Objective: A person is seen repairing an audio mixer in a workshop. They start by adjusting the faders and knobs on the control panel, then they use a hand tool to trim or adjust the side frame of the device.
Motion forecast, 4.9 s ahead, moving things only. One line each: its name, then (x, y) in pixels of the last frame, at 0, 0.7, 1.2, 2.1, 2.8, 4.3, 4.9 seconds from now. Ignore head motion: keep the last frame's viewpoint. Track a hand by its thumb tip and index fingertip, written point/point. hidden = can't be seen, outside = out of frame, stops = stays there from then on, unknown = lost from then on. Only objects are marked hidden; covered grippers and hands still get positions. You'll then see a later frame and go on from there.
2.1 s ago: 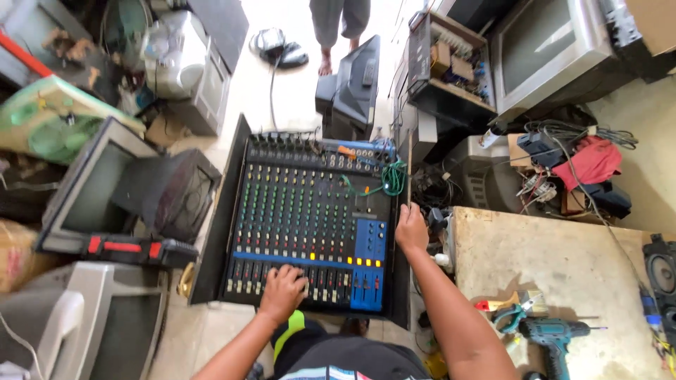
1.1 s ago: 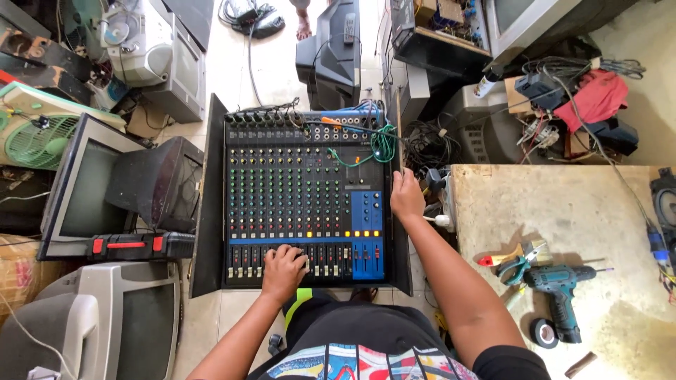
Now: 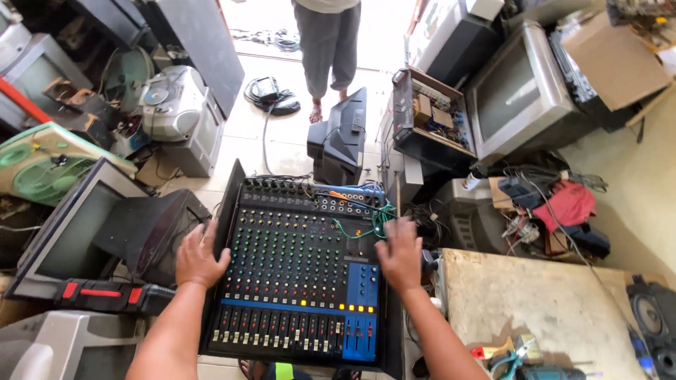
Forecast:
left hand: (226, 251)/(214, 221) (232, 256)/(220, 222) (233, 259)/(222, 223) (226, 236)/(217, 221) (229, 232)/(217, 227) (193, 237)/(193, 248) (192, 237)/(190, 248)
right hand: (382, 242)/(395, 221) (376, 247)/(383, 232) (378, 247)/(383, 234) (395, 249)/(405, 235) (395, 247)/(404, 246) (403, 271)/(403, 262) (387, 278)/(400, 264)

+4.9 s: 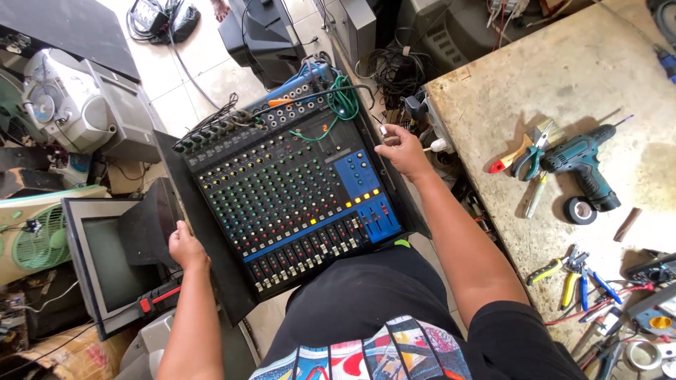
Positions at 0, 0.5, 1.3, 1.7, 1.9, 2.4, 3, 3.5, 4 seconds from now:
audio mixer in black case: (287, 182) (294, 172) (300, 161) (293, 172) (285, 174) (287, 174) (289, 187) (287, 170) (306, 170)
left hand: (179, 222)/(186, 230) (324, 167)/(322, 161) (374, 126)/(372, 125) (380, 140)/(370, 128) (382, 140)/(372, 129) (381, 142)/(371, 133) (384, 144)/(375, 135) (381, 139)/(371, 135) (376, 138)/(367, 119)
right hand: (377, 150)/(384, 128) (374, 150)/(383, 129) (381, 153)/(384, 134) (379, 155)/(383, 128) (379, 156)/(381, 129) (380, 152)/(381, 129) (382, 155)/(380, 134) (372, 155)/(369, 148) (422, 197)/(426, 180)

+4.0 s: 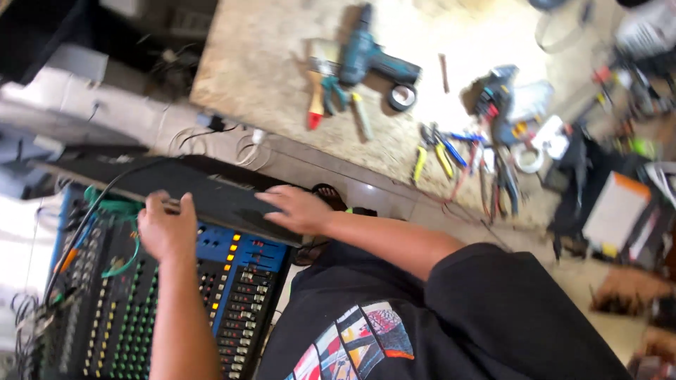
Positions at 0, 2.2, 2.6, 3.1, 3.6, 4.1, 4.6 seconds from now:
audio mixer in black case: (153, 290) (138, 305) (127, 276) (123, 225) (115, 223) (125, 242) (119, 225)
dark blue-handled cutting pliers: (508, 185) (502, 163) (248, 177) (205, 191) (202, 178) (193, 186) (202, 185)
left hand: (188, 199)/(160, 196) (187, 203)/(163, 194) (190, 208)/(160, 206) (182, 199)/(165, 191) (183, 200)/(162, 197) (179, 212)/(180, 212) (181, 198)/(166, 191)
right hand: (269, 215)/(260, 197) (473, 170)/(492, 150) (261, 188)/(255, 170) (224, 206)/(204, 188) (221, 194)/(206, 176) (214, 202)/(194, 185) (220, 202)/(205, 183)

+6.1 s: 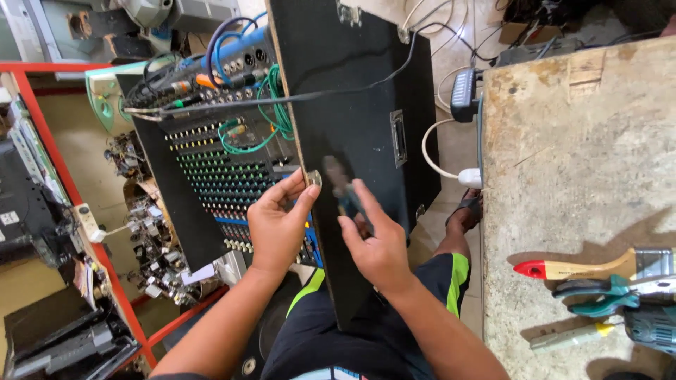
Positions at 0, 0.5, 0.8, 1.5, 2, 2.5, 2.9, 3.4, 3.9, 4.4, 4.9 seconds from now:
audio mixer in black case: (247, 156) (244, 161) (245, 159) (245, 162) (245, 163) (244, 163) (240, 163) (235, 172) (232, 172) (209, 186) (209, 193)
dark blue-handled cutting pliers: (345, 193) (389, 192) (348, 201) (338, 215) (349, 213) (386, 193) (331, 205) (337, 223) (336, 224) (442, 225) (596, 169)
left hand: (317, 191)/(301, 172) (309, 186)/(302, 173) (303, 185)/(301, 174) (306, 183)/(302, 171) (307, 182)/(304, 171) (310, 183)/(307, 172) (310, 182)/(307, 171) (314, 179)/(309, 170) (316, 179)/(308, 169) (320, 177)/(311, 171) (317, 189)/(292, 161)
right hand: (345, 219)/(361, 185) (369, 215)/(399, 187) (350, 227)/(363, 191) (337, 237)/(352, 202) (347, 237)/(367, 200) (366, 216)/(395, 185) (350, 225)/(363, 189) (342, 240)/(357, 205) (342, 237)/(357, 203) (439, 213)/(474, 191) (577, 170)/(647, 153)

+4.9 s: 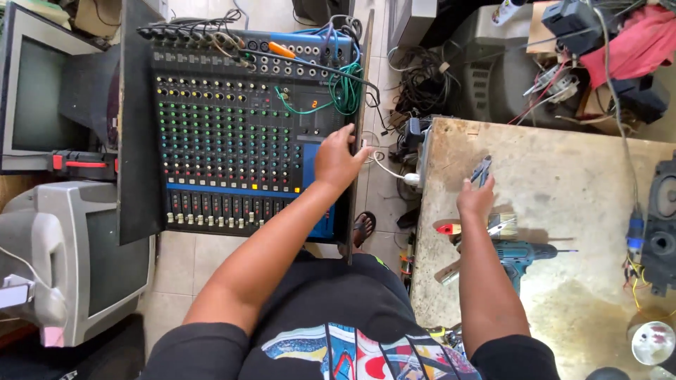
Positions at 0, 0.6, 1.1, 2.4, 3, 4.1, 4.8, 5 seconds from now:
audio mixer in black case: (248, 137) (247, 151) (254, 150) (248, 148) (250, 145) (247, 155) (252, 140) (258, 135)
left hand: (367, 150)/(351, 127) (119, 134)/(114, 133) (136, 117)/(142, 122) (120, 118)/(128, 122) (125, 117)/(131, 121) (116, 129)/(80, 118) (366, 158)/(357, 129) (363, 151)/(359, 133)
right hand: (465, 180)/(489, 175) (355, 143)/(368, 143) (375, 130)/(385, 137) (362, 135)/(373, 138) (365, 136)/(374, 140) (370, 160)/(377, 144) (456, 192)/(487, 192) (465, 194)/(486, 192)

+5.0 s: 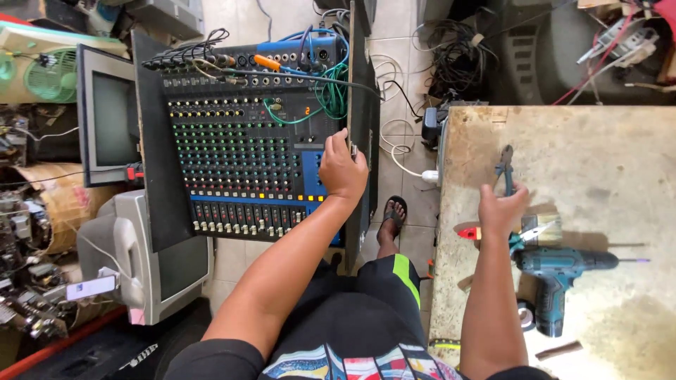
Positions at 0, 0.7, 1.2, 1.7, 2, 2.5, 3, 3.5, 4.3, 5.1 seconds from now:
audio mixer in black case: (256, 142) (282, 122) (290, 113) (293, 112) (291, 114) (287, 116) (287, 120) (281, 122) (240, 147) (247, 154)
dark blue-handled cutting pliers: (505, 172) (365, 164) (372, 158) (374, 148) (371, 158) (389, 161) (381, 154) (370, 169) (495, 154) (441, 181)
left hand: (354, 151)/(346, 133) (355, 155)/(352, 149) (349, 150)/(340, 136) (348, 144)/(348, 135) (349, 144)/(349, 134) (346, 148)/(344, 137) (347, 148)/(347, 137) (346, 149)/(344, 138) (333, 153)/(316, 137) (173, 152)/(165, 143)
right hand: (486, 188)/(513, 184) (359, 181)/(370, 161) (365, 176)/(373, 153) (373, 171)/(380, 149) (366, 177)/(373, 156) (373, 183)/(387, 160) (372, 177)/(384, 154) (365, 188)/(374, 164) (460, 165)/(484, 152) (370, 147)/(381, 139)

